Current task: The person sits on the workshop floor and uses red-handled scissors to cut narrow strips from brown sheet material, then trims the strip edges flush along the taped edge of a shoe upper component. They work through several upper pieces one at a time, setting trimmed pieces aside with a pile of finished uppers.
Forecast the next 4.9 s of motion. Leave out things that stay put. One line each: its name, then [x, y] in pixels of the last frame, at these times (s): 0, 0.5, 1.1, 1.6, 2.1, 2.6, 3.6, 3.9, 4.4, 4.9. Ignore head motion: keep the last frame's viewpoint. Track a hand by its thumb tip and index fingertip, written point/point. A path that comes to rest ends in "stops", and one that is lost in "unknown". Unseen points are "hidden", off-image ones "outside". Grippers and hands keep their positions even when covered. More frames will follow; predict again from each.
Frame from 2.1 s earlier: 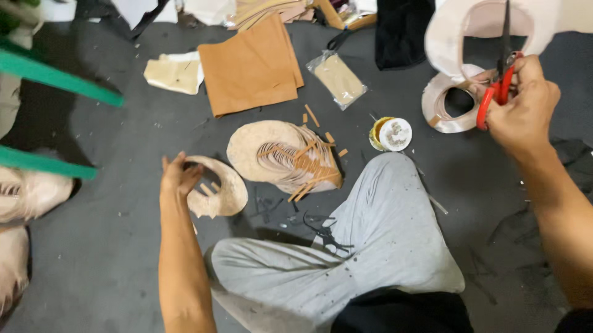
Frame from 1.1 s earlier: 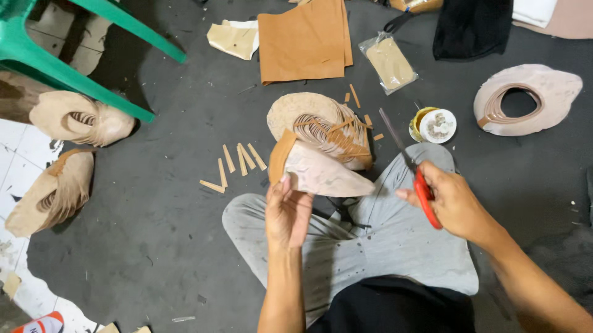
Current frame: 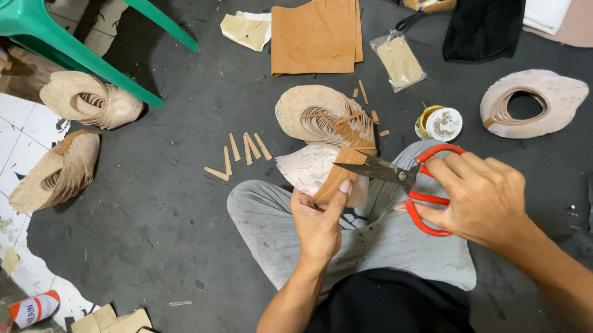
red-handled scissors: [408, 179] [413, 182] [421, 181] [416, 185] [405, 185] [405, 187] [438, 148] [440, 172] [428, 175] [430, 177]
beige shoe upper with brown heel strip: [322, 173] [321, 172] [332, 163] [341, 171] [339, 169] [338, 166] [359, 186] [354, 180] [352, 174] [354, 173]
left hand: [345, 186]/[329, 166] [342, 187]/[317, 156] [340, 194]/[336, 164] [347, 190]/[344, 162] [359, 196]/[360, 180] [362, 196]/[361, 184] [358, 181]/[355, 166] [352, 176]/[351, 159] [352, 181]/[347, 156] [349, 180]/[347, 158]
right hand: [402, 207]/[434, 170] [412, 216]/[441, 186] [431, 218]/[446, 165] [431, 223]/[448, 176] [412, 222]/[433, 173] [422, 225]/[442, 186] [418, 175]/[440, 156] [434, 208]/[460, 175] [445, 204]/[454, 157] [447, 212]/[459, 167]

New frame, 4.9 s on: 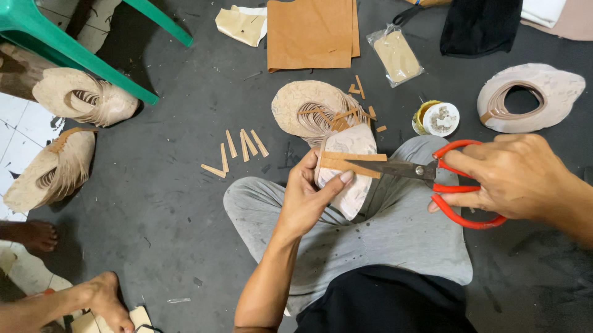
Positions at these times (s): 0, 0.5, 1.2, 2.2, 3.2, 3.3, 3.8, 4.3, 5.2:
red-handled scissors: [426, 172] [421, 172] [415, 170] [556, 62] [469, 106] [422, 107] [334, 97] [359, 98] [394, 160]
beige shoe upper with brown heel strip: [350, 169] [359, 168] [364, 175] outside [527, 96] stops
beige shoe upper with brown heel strip: hidden hidden hidden [311, 114] [305, 113] [307, 113] [280, 137] [300, 100] [301, 153]
left hand: [345, 176]/[343, 154] [346, 175]/[353, 160] [351, 177]/[356, 165] [333, 115]/[331, 118] [300, 104]/[301, 109] [299, 101]/[301, 106] [290, 122]/[295, 121] [266, 118]/[270, 115] [304, 160]/[298, 142]
right hand: [444, 207]/[456, 162] [438, 207]/[450, 161] [433, 202]/[440, 158] [536, 83]/[566, 65] [449, 113]/[463, 110] [404, 122]/[421, 115] [315, 110]/[327, 108] [334, 111]/[350, 104] [387, 195]/[410, 153]

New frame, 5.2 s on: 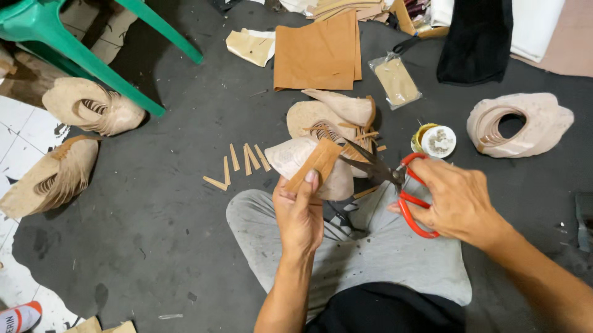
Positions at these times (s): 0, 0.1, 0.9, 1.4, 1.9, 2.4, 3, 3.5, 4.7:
red-handled scissors: [397, 178] [399, 177] [423, 174] [416, 185] [418, 186] [406, 188] [413, 162] [388, 169] [412, 188]
beige shoe upper with brown heel strip: [309, 166] [314, 167] [323, 168] [345, 181] [338, 175] [339, 180] [346, 160] [381, 221] [344, 174]
left hand: [311, 173]/[305, 156] [318, 175]/[312, 158] [327, 180]/[316, 158] [340, 192]/[333, 167] [338, 187]/[332, 165] [349, 193]/[346, 175] [356, 186]/[346, 170] [368, 219]/[365, 198] [340, 192]/[336, 179]
right hand: [389, 211]/[412, 171] [392, 209]/[415, 169] [417, 208]/[439, 171] [430, 219]/[439, 166] [434, 221]/[445, 176] [418, 220]/[435, 181] [387, 187]/[400, 168] [383, 209]/[381, 185] [425, 220]/[431, 173]

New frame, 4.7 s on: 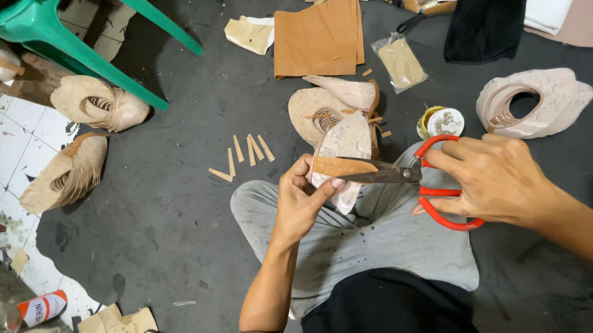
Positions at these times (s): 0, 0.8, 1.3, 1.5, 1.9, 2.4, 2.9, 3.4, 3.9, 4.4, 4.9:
red-handled scissors: [414, 174] [409, 175] [409, 174] [441, 152] [426, 180] [546, 93] [498, 107] [413, 131] [538, 145] outside [577, 160]
beige shoe upper with brown heel strip: [343, 162] [353, 164] [355, 165] [358, 162] [391, 180] [592, 63] [539, 96] stops
beige shoe upper with brown heel strip: [346, 93] [346, 93] [346, 93] [346, 93] [346, 93] [337, 85] [329, 92] [347, 135] [424, 122] [532, 117] [455, 129]
beige shoe upper with brown heel strip: hidden hidden hidden hidden hidden hidden hidden [320, 107] [330, 105] [265, 87] [313, 105]
left hand: [340, 180]/[336, 167] [348, 181]/[350, 167] [346, 178]/[349, 167] [350, 182]/[355, 177] [392, 195]/[394, 177] [367, 103]/[369, 83] [337, 117]/[329, 94] [326, 144]/[331, 154] [281, 115]/[290, 114] [296, 92]/[296, 83] [330, 120]/[328, 101]
right hand: [427, 206]/[434, 157] [423, 210]/[438, 166] [418, 210]/[432, 170] [425, 180]/[449, 166] [411, 208]/[420, 187] [537, 110]/[561, 98] [485, 120]/[502, 113] [380, 143]/[398, 138] [471, 149]/[498, 145] outside [514, 164]/[546, 167]

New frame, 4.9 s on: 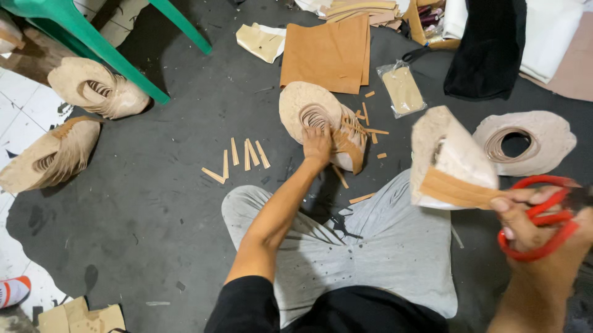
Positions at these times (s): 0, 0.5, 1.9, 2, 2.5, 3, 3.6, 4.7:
red-handled scissors: [561, 205] [436, 169] [402, 195] [412, 194] [416, 192] [409, 197] [403, 198] [410, 151]
beige shoe upper with brown heel strip: [451, 162] [343, 173] [321, 170] [323, 168] [337, 172] [343, 175] [347, 180] [361, 198]
left hand: [329, 135]/[330, 117] [341, 173]/[347, 162] [334, 181]/[320, 157] [330, 182]/[318, 155] [335, 196]/[335, 169] [342, 195]/[341, 172] [355, 205]/[358, 189] [359, 195]/[358, 184]
right hand: [502, 201]/[531, 208] [412, 190]/[421, 187] [402, 226]/[426, 201] [408, 219]/[425, 194] [427, 226]/[442, 177] [420, 232]/[440, 194] [406, 232]/[426, 191] [399, 176]/[407, 153]

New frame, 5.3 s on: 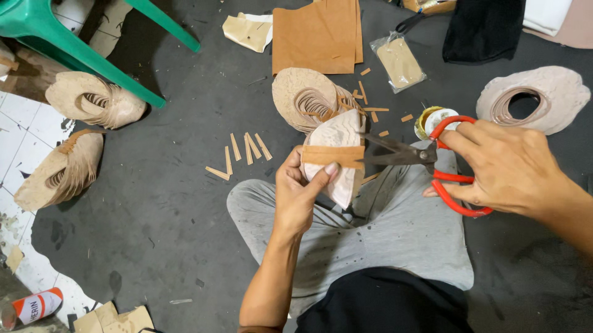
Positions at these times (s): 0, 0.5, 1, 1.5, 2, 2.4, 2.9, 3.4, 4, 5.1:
red-handled scissors: [428, 156] [414, 164] [422, 169] [409, 168] [434, 144] [431, 144] [518, 101] [498, 122] [413, 171] [405, 169]
beige shoe upper with brown heel strip: [335, 157] [344, 166] [343, 159] [356, 161] [344, 153] [362, 182] [467, 96] [534, 99] stops
beige shoe upper with brown heel strip: [310, 99] [310, 99] [310, 99] [310, 99] [310, 99] [310, 99] [311, 102] [292, 99] [304, 148] [321, 171]
left hand: [334, 168]/[327, 153] [340, 176]/[335, 161] [336, 174]/[334, 162] [349, 177]/[353, 164] [337, 166]/[334, 155] [362, 187]/[364, 177] [322, 116]/[321, 112] [301, 102]/[306, 108] [281, 148]/[287, 141] [325, 181]/[318, 163]
right hand: [433, 190]/[452, 140] [429, 195]/[439, 145] [439, 208]/[454, 159] [422, 206]/[435, 154] [421, 179]/[451, 157] [402, 181]/[406, 158] [506, 122]/[526, 108] [500, 129]/[510, 120] [403, 176]/[406, 188] [403, 207]/[422, 160]

